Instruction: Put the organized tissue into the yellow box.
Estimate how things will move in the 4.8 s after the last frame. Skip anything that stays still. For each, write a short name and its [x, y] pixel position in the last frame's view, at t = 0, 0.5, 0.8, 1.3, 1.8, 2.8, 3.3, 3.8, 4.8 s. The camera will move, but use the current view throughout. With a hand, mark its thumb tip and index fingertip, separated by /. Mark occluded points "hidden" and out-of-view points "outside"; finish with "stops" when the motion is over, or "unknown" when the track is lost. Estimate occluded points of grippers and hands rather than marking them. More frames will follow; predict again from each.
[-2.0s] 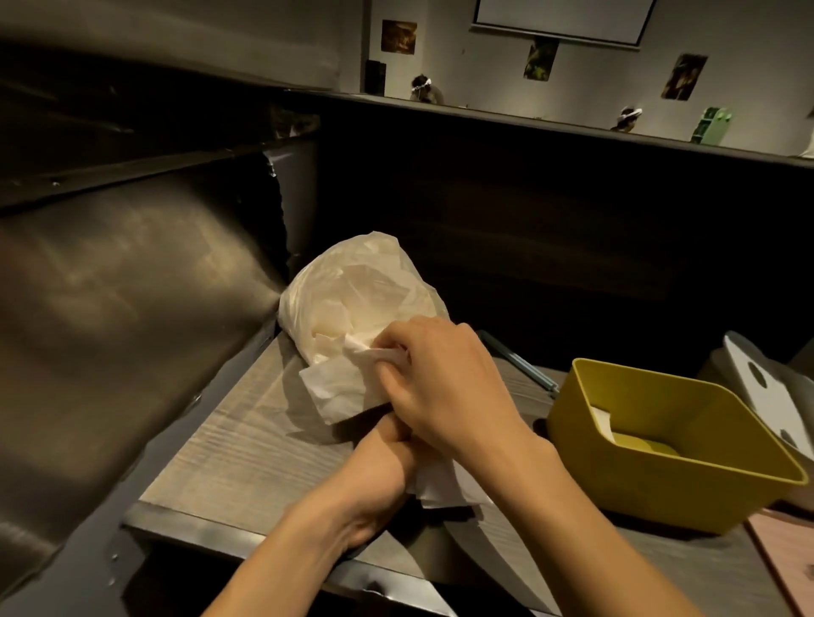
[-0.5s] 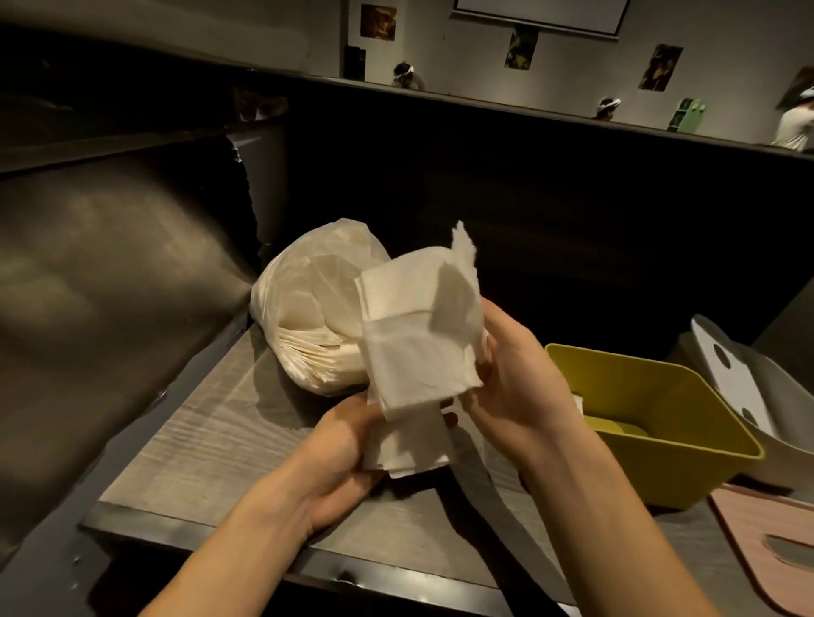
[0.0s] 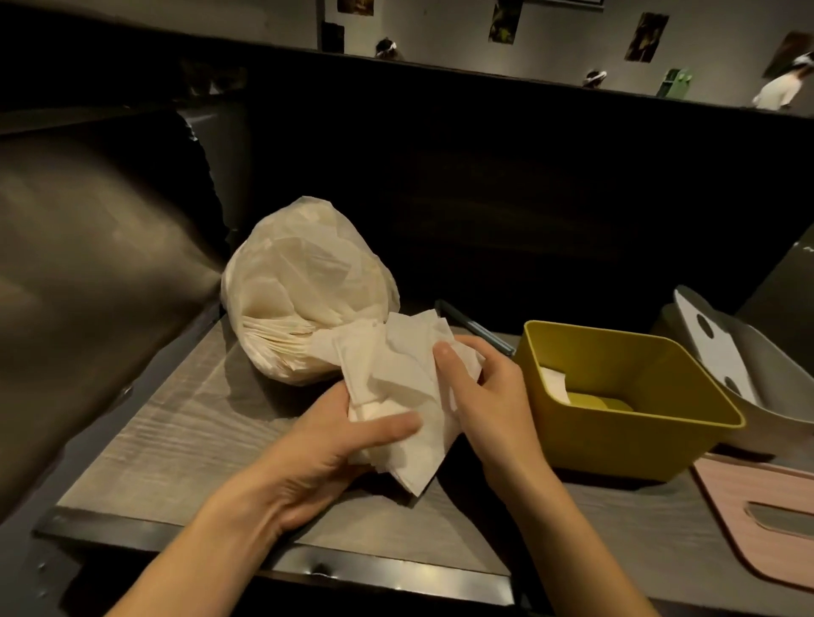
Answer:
left hand: [419, 406]/[421, 371] [399, 424]/[398, 376] [397, 423]/[394, 367] [373, 378]/[397, 361] [415, 430]/[414, 375] [406, 413]/[400, 365] [379, 377]/[389, 357] [410, 420]/[406, 365] [405, 415]/[396, 372]
right hand: [441, 343]/[431, 338] [450, 340]/[448, 336] [464, 355]/[480, 321] [428, 383]/[452, 337] [427, 355]/[425, 293] [455, 382]/[452, 377] [451, 395]/[464, 373] [420, 337]/[422, 334] [418, 366]/[454, 313]

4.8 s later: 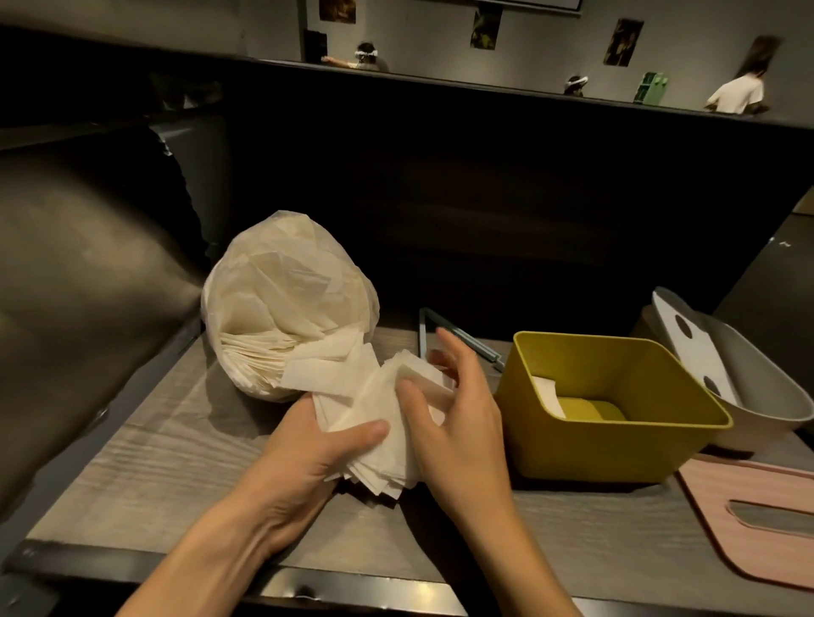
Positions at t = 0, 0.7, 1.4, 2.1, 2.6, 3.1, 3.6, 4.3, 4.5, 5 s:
white tissue stack: [384, 420] [423, 442] [411, 418] [399, 439] [402, 431] [407, 434] [404, 435] [408, 433] [415, 434] [471, 421]
left hand: [390, 429]/[382, 384] [411, 418]/[445, 414] [386, 385]/[422, 387] [377, 477]/[360, 363] [389, 476]/[360, 355] [367, 391]/[367, 364] [390, 480]/[364, 387] [381, 455]/[355, 379] [384, 461]/[364, 400] [434, 373]/[433, 354]
right hand: [402, 378]/[437, 324] [431, 413]/[426, 383] [425, 443]/[448, 384] [414, 491]/[436, 364] [422, 472]/[460, 351] [426, 462]/[456, 359] [440, 451]/[437, 413] [433, 439]/[442, 377] [443, 442]/[447, 388] [500, 442]/[523, 394]

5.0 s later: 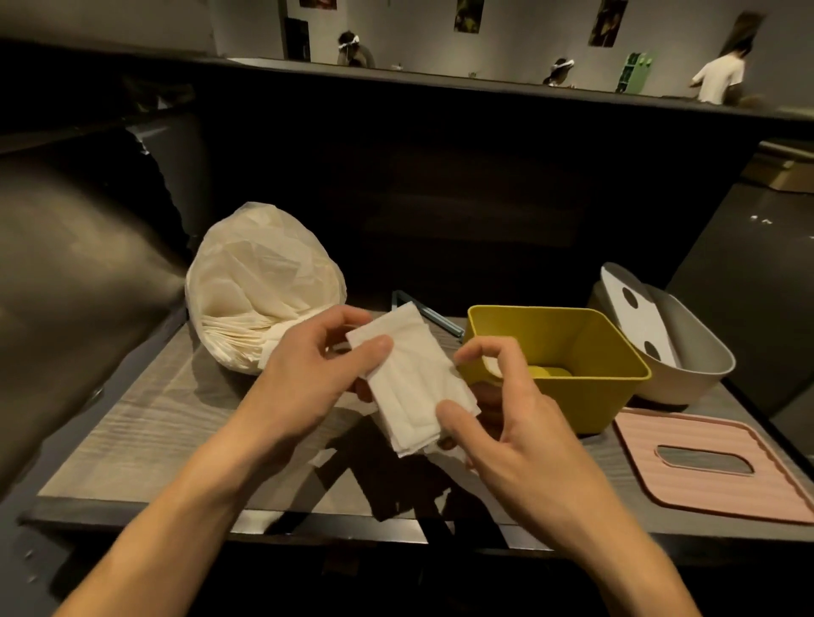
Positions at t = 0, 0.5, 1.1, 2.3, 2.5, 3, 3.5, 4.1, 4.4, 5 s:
white tissue stack: [411, 378] [520, 315] [503, 351] hidden hidden [504, 361] stops
white tissue stack: hidden hidden hidden hidden hidden hidden [288, 342] [280, 334] [296, 341] [326, 291]
left hand: [384, 341]/[385, 326] [517, 270]/[512, 241] [497, 313]/[507, 277] [502, 340]/[502, 341] [509, 318]/[525, 318] [412, 336]/[423, 326] [379, 421]/[373, 415] [377, 422]/[390, 415] [383, 415]/[391, 417] [365, 398]/[380, 385]
right hand: [435, 394]/[452, 352] [546, 331]/[543, 325] [520, 372]/[514, 368] [496, 362]/[484, 359] [514, 345]/[501, 361] [410, 277]/[390, 277] [301, 354]/[277, 308] [263, 351]/[271, 308] [297, 355]/[282, 319] [346, 279]/[330, 261]

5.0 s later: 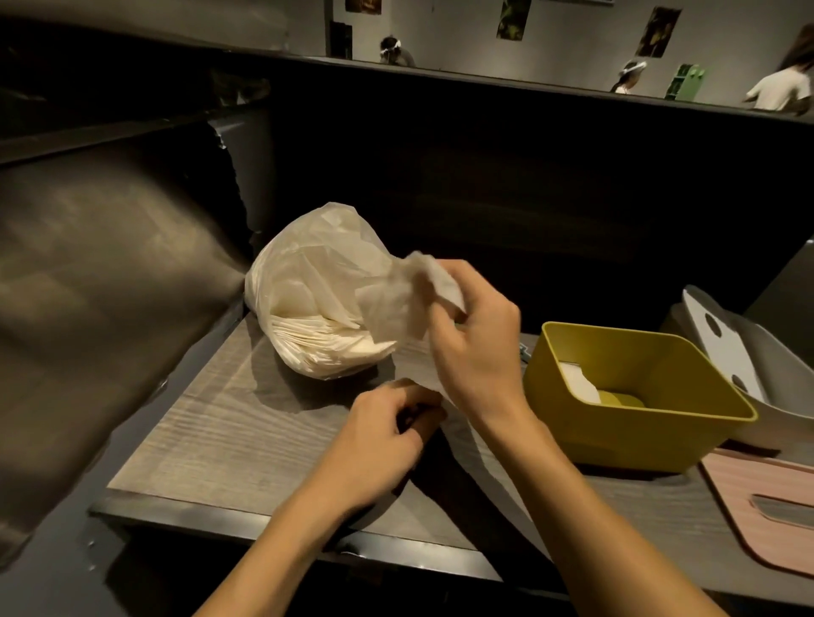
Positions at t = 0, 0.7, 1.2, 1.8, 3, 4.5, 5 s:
white tissue stack: [407, 299] [416, 364] [433, 365] [436, 414] [406, 437] [408, 384] [397, 399]
left hand: [432, 413]/[447, 400] [379, 341]/[416, 357] [403, 360]/[427, 370] [434, 431]/[447, 411] [386, 421]/[406, 396] [376, 357]/[404, 355] [383, 354]/[412, 360]
right hand: [430, 288]/[413, 268] [436, 359]/[444, 325] [446, 373]/[465, 325] [456, 370]/[443, 366] [338, 345]/[327, 317] [444, 367]/[440, 340] [415, 397]/[428, 364]

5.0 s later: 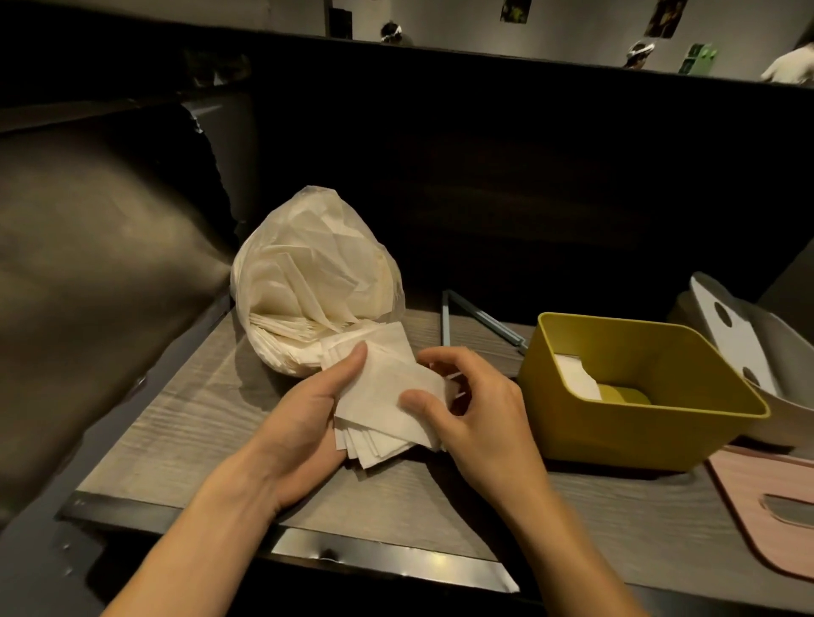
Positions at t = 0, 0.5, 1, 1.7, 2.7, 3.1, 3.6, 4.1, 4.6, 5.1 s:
white tissue stack: [385, 394] [397, 385] [397, 380] [409, 395] [431, 389] [431, 392] [427, 401] [596, 329] [591, 358] [581, 372]
left hand: [369, 347]/[402, 353] [338, 325]/[406, 337] [386, 363]/[408, 347] [394, 417]/[352, 321] [396, 408]/[366, 325] [416, 402]/[372, 323] [403, 391]/[415, 361] [589, 275]/[585, 241] [591, 321]/[593, 308] [580, 346]/[582, 327]
right hand: [403, 392]/[418, 358] [434, 364]/[423, 369] [418, 407]/[422, 370] [427, 416]/[453, 319] [460, 407]/[483, 325] [461, 403]/[477, 326] [461, 406]/[454, 387] [640, 353]/[636, 349] [616, 372]/[614, 366] [621, 372]/[593, 381]

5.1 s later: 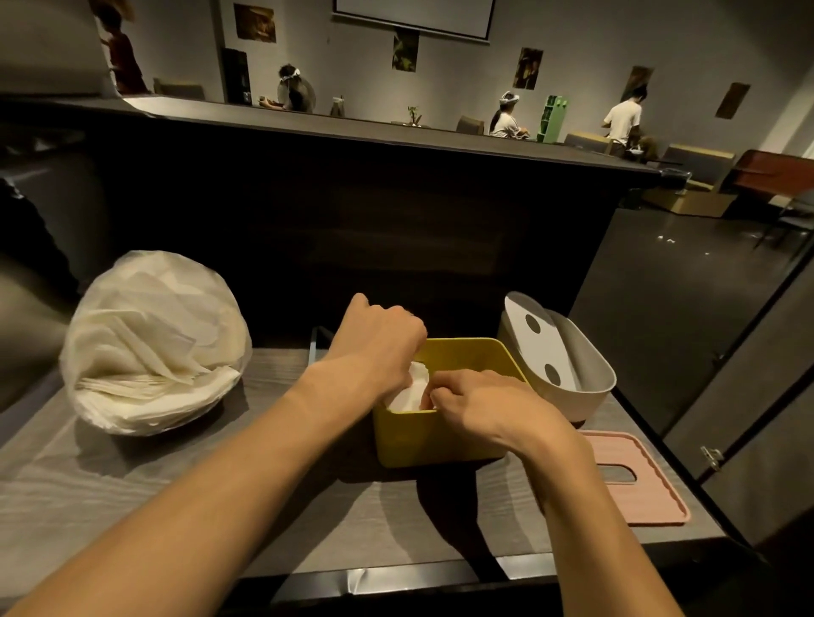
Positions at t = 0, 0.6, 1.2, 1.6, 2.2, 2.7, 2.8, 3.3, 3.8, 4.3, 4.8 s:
loose white tissue bunch: hidden hidden hidden hidden [142, 331] [146, 335] [158, 337] [244, 419] [245, 429] [246, 416] [233, 430]
left hand: [411, 367]/[411, 350] [413, 360]/[423, 355] [415, 355]/[424, 363] [307, 385]/[314, 378] [248, 462]/[250, 422] [240, 443]/[239, 448] [243, 430]/[245, 440] [184, 365]/[267, 380] [236, 431]/[259, 406] [230, 412]/[252, 392] [232, 409]/[258, 390]
right hand: [433, 385]/[421, 395] [419, 382]/[442, 425] [419, 368]/[427, 417] [278, 331]/[275, 328] [141, 340]/[158, 342] [171, 322]/[169, 327] [182, 311]/[178, 314] [274, 402]/[270, 397] [295, 391]/[286, 388] [295, 391]/[302, 373] [262, 406]/[267, 380]

